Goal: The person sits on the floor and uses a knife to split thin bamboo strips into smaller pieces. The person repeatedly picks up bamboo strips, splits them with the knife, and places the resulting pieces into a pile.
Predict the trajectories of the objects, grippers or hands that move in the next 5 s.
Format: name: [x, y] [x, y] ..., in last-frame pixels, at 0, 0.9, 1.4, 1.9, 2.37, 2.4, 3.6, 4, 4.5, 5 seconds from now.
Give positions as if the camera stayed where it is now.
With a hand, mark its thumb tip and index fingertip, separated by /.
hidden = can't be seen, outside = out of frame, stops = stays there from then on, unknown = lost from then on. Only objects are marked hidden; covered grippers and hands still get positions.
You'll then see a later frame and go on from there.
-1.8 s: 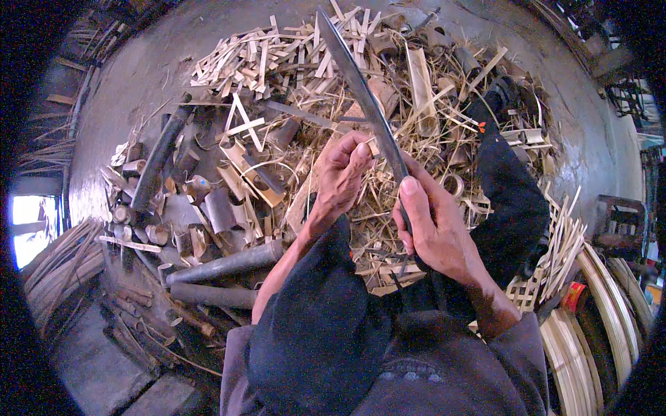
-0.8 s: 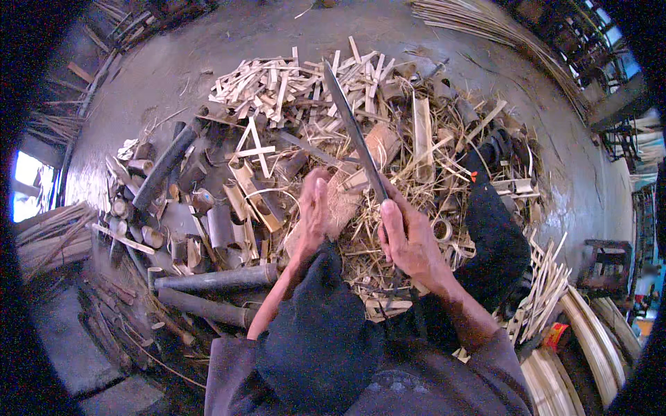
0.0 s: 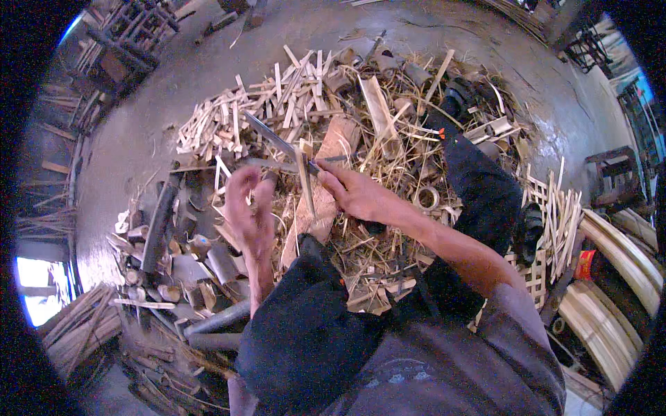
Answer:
large knife with black handle: [300, 156] [340, 125] [355, 125] [343, 152] [333, 167] [333, 167] [339, 126] [322, 157] [308, 213] [317, 217]
pale bamboo strip: [306, 182] [331, 137] [340, 137] [337, 140] [330, 151] [329, 153] [315, 157] [317, 172] [289, 172] [285, 151]
pale bamboo strip: hidden hidden hidden [350, 117] hidden hidden [339, 146] [326, 141] [307, 147] [301, 134]
left hand: [264, 180]/[255, 170] [348, 103]/[342, 96] [357, 104]/[347, 99] [347, 107]/[337, 103] [351, 104]/[337, 103] [351, 105]/[338, 104] [305, 127]/[301, 138] [309, 107]/[310, 120] [286, 110]/[279, 107] [312, 153]/[285, 129]
right hand: [321, 180]/[318, 166] [347, 146]/[346, 141] [361, 142]/[361, 133] [347, 166]/[353, 163] [338, 187]/[341, 187] [338, 186]/[341, 186] [337, 148]/[330, 139] [324, 176]/[335, 181] [315, 229]/[327, 235] [323, 232]/[335, 237]

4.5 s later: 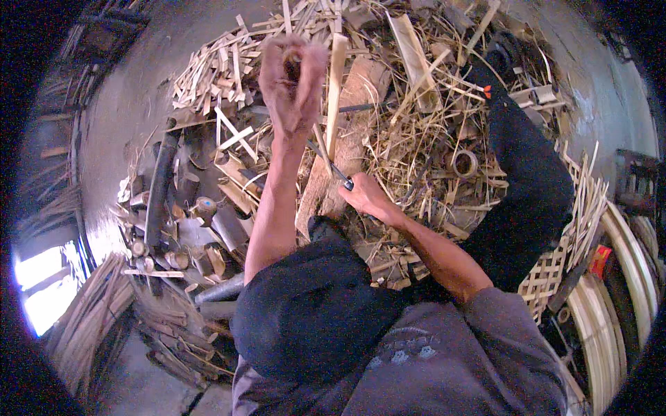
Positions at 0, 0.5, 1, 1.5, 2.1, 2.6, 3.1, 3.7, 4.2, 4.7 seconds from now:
large knife with black handle: [334, 170] [344, 173] [347, 179] [350, 177] [339, 187] [303, 208] [347, 184] [308, 167] [343, 163] [352, 187]
pale bamboo strip: [317, 135] [310, 102] [306, 130] [310, 117] [255, 211] [267, 213] [250, 194] [292, 158] [277, 166] [431, 95]
pale bamboo strip: [335, 92] [332, 79] [324, 94] [300, 102] [373, 91] stops
left hand: [315, 52]/[303, 47] [347, 106]/[311, 73] [345, 118]/[333, 107] [312, 112]/[311, 105] [237, 210]/[243, 197] [253, 210]/[264, 208] [295, 175]/[288, 164] [300, 229]/[306, 211] [283, 233]/[283, 220] [382, 192]/[373, 151]
right hand: [342, 189]/[355, 196] [350, 191]/[363, 196] [355, 203]/[360, 201] [364, 198]/[369, 192] [359, 220]/[369, 206] [334, 232]/[340, 228] [363, 204]/[369, 204] [355, 169]/[355, 153] [369, 181]/[378, 173] [404, 160]/[396, 158]

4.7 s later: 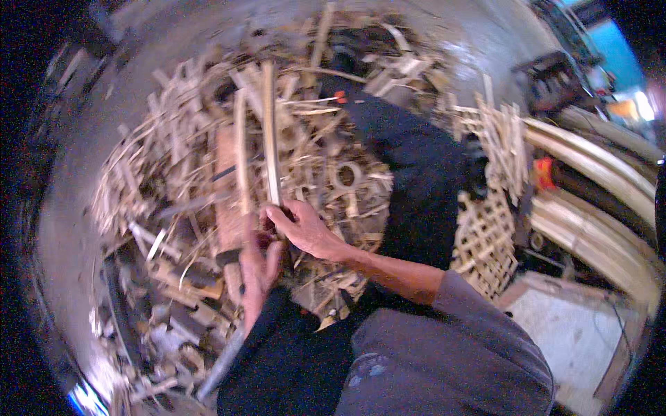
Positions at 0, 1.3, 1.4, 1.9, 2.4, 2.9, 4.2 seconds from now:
large knife with black handle: [248, 254] [267, 250] [267, 250] [240, 197] [279, 215] [278, 228] [272, 263]
pale bamboo strip: [242, 154] [177, 245] [179, 254] [208, 261] [163, 282] [179, 289] [209, 316]
left hand: [275, 245]/[250, 214] [199, 257]/[203, 253] [197, 263]/[202, 260] [233, 307]/[241, 302] [188, 255]/[176, 246] [168, 283]/[160, 280] [222, 306]/[225, 299]
right hand: [271, 212]/[269, 211] [302, 254]/[294, 239] [302, 255]/[300, 240] [261, 202]/[270, 189] [290, 230]/[302, 218] [293, 246]/[306, 235] [282, 271]/[293, 264]

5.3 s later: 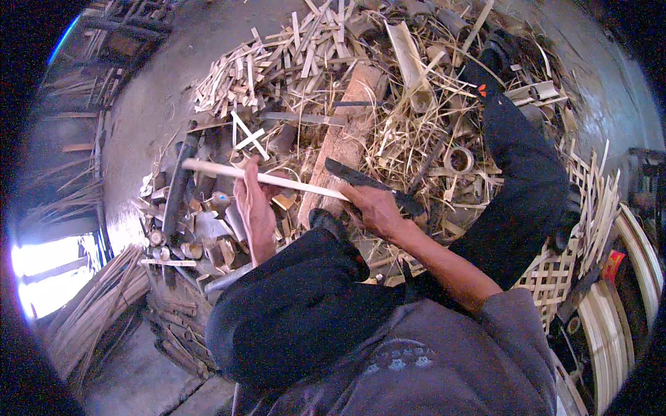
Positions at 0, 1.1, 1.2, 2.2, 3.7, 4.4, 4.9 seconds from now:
large knife with black handle: [375, 186] [375, 186] [375, 186] [375, 186] [349, 179] [375, 180] [301, 185]
pale bamboo strip: [265, 179] [627, 231] [623, 230] hidden hidden hidden hidden
bamboo strip with dark gray skin: [304, 119] [304, 119] [304, 119] [286, 124] [255, 177] [277, 163] [287, 160]
left hand: [245, 166]/[260, 161] [399, 194]/[402, 188] [397, 195]/[399, 189] [333, 188]/[325, 174] [193, 185]/[215, 173] [202, 174]/[227, 160] [213, 169]/[230, 168]
right hand: [343, 208]/[343, 191] [616, 227]/[627, 224] [612, 213]/[622, 208] [328, 140]/[327, 125] [376, 216]/[382, 187] [381, 198]/[389, 208] [331, 205]/[338, 204]

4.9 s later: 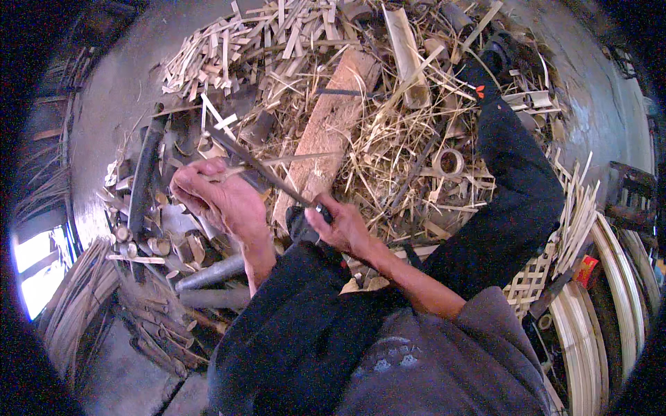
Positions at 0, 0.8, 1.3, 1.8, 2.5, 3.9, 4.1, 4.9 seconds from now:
large knife with black handle: [279, 184] [352, 174] [349, 175] [349, 175] [333, 185] [346, 170] [340, 167] [285, 189]
bamboo strip with dark gray skin: [268, 163] [228, 155] [252, 161] [254, 165] [263, 175] [258, 157] [252, 159] [263, 180]
left hand: [179, 178]/[200, 174] [228, 144]/[202, 144] [270, 148]/[264, 144] [168, 183]/[187, 161] [164, 199]/[201, 182] [170, 171]/[192, 162] [166, 165]/[185, 162] [179, 187]/[204, 190]
right hand: [313, 207]/[320, 204] [363, 192]/[366, 206] [360, 192]/[359, 207] [356, 195]/[363, 201] [333, 198]/[340, 196] [355, 191]/[360, 198] [349, 194]/[355, 197] [313, 217]/[319, 212]

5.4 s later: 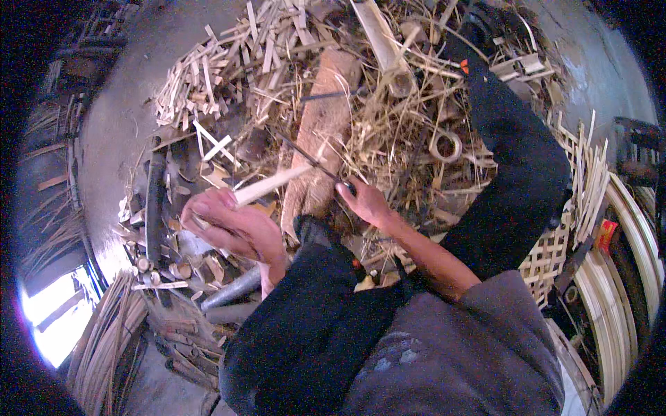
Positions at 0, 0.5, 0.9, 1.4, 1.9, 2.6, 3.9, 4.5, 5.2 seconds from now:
large knife with black handle: [323, 170] [337, 177] [268, 195] [319, 183] [335, 171] [277, 158] [363, 144] [334, 130] [290, 163]
bamboo strip with dark gray skin: [260, 188] [256, 179] [270, 180] [263, 189] [238, 190] [263, 193] [229, 170] [241, 166] [301, 174]
left hand: [194, 205]/[209, 201] [171, 200]/[193, 199] [175, 211]/[208, 217] [174, 220]/[204, 221] [235, 182]/[240, 179] [270, 217]/[276, 196] [238, 156]/[222, 143] [238, 146]/[237, 138] [283, 171]/[310, 160]
right hand: [339, 186]/[348, 183] [342, 190]/[345, 184] [303, 217]/[312, 208] [329, 189]/[339, 190] [346, 188]/[353, 190] [320, 144]/[321, 126] [384, 192]/[393, 195] [364, 214]/[358, 149] [325, 202]/[332, 237]

